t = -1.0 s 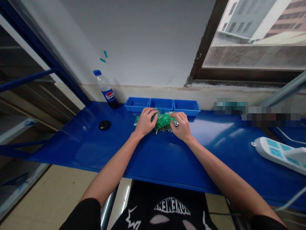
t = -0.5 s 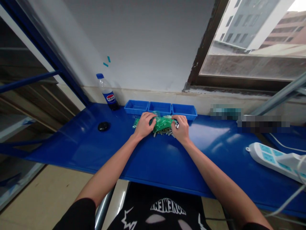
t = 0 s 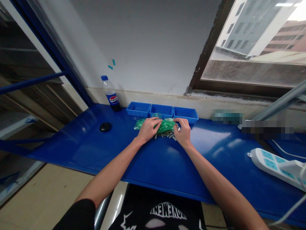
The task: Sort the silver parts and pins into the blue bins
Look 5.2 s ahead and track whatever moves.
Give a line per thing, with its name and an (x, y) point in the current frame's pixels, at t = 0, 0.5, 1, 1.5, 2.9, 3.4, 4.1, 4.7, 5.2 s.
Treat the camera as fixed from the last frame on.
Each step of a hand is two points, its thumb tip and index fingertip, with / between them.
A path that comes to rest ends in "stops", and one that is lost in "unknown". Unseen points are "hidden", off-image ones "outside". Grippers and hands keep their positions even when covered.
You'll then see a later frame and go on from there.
green circuit board in clear bag: (167, 124) (164, 120) (164, 119) (155, 118) (160, 115) (138, 109) stops
green circuit board in clear bag: hidden hidden hidden hidden hidden (166, 123) (169, 124) (169, 123) (148, 106)
left hand: (161, 124)/(164, 122) (160, 117)/(162, 117) (164, 119)/(160, 125) (151, 112)/(152, 113) (160, 115)/(159, 121) (147, 108)/(152, 110) (165, 127)/(167, 121) (168, 126)/(166, 129) (148, 109)/(148, 112)
right hand: (177, 125)/(174, 123) (169, 123)/(174, 111) (174, 119)/(176, 120) (172, 123)/(171, 122) (171, 122)/(173, 117) (172, 125)/(171, 120) (176, 122)/(176, 119) (175, 120)/(177, 119) (175, 123)/(177, 122)

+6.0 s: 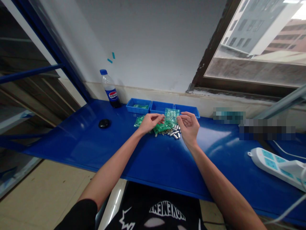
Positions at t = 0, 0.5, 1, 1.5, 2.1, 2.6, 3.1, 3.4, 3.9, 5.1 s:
green circuit board in clear bag: (172, 117) (167, 120) (143, 104) (140, 106) (140, 106) (140, 106) hidden hidden hidden hidden
green circuit board in clear bag: hidden hidden (164, 122) (170, 115) (169, 117) (156, 110) (139, 105) (139, 105) (139, 105) hidden
green circuit board in clear bag: hidden hidden hidden hidden hidden (166, 123) (167, 122) (173, 121) (170, 118) (140, 105)
left hand: (165, 117)/(165, 120) (165, 120)/(161, 125) (147, 107)/(148, 107) (154, 112)/(157, 112) (165, 121)/(163, 125) (153, 108)/(153, 112) (151, 109)/(153, 109) (160, 115)/(162, 116) (167, 123)/(166, 125) (156, 111)/(158, 113)
right hand: (179, 118)/(182, 115) (176, 119)/(178, 116) (170, 123)/(169, 125) (174, 121)/(172, 116) (179, 119)/(175, 117) (178, 120)/(177, 122) (174, 121)/(172, 124) (178, 119)/(178, 118) (176, 118)/(177, 115) (167, 119)/(167, 121)

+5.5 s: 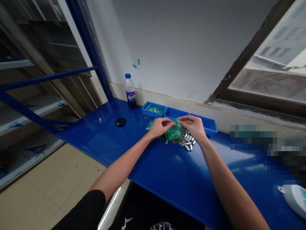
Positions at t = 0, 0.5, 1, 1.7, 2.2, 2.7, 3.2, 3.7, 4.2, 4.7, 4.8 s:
green circuit board in clear bag: (175, 125) (175, 120) (156, 109) (156, 109) (156, 109) (156, 109) hidden hidden hidden hidden hidden
green circuit board in clear bag: hidden hidden (172, 130) (175, 131) (181, 124) (178, 120) (165, 110) (156, 109) stops
left hand: (174, 123)/(173, 123) (173, 122)/(170, 123) (162, 111)/(165, 112) (175, 123)/(176, 125) (165, 125)/(165, 125) (168, 121)/(170, 125) (166, 112)/(166, 118) (172, 121)/(174, 122) (172, 121)/(175, 123) (168, 119)/(170, 119) (168, 119)/(170, 119)
right hand: (177, 121)/(179, 120) (179, 119)/(181, 118) (177, 131)/(177, 128) (183, 132)/(178, 133) (187, 124)/(186, 124) (183, 119)/(184, 118) (184, 117)/(184, 118) (166, 131)/(167, 123) (168, 135)/(164, 128) (175, 139)/(175, 132) (176, 142)/(176, 134)

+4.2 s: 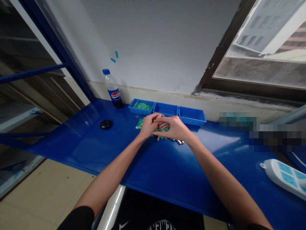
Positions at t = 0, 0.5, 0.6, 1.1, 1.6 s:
green circuit board in clear bag: (164, 131) (164, 131) (163, 131) (162, 124) (166, 119)
left hand: (161, 116)/(164, 118) (157, 115)/(159, 115) (157, 115)/(159, 115) (160, 115)/(161, 116) (165, 120)/(160, 127)
right hand: (157, 132)/(154, 125) (166, 135)/(165, 128) (167, 137)/(166, 130) (171, 122)/(167, 121) (169, 115)/(168, 114)

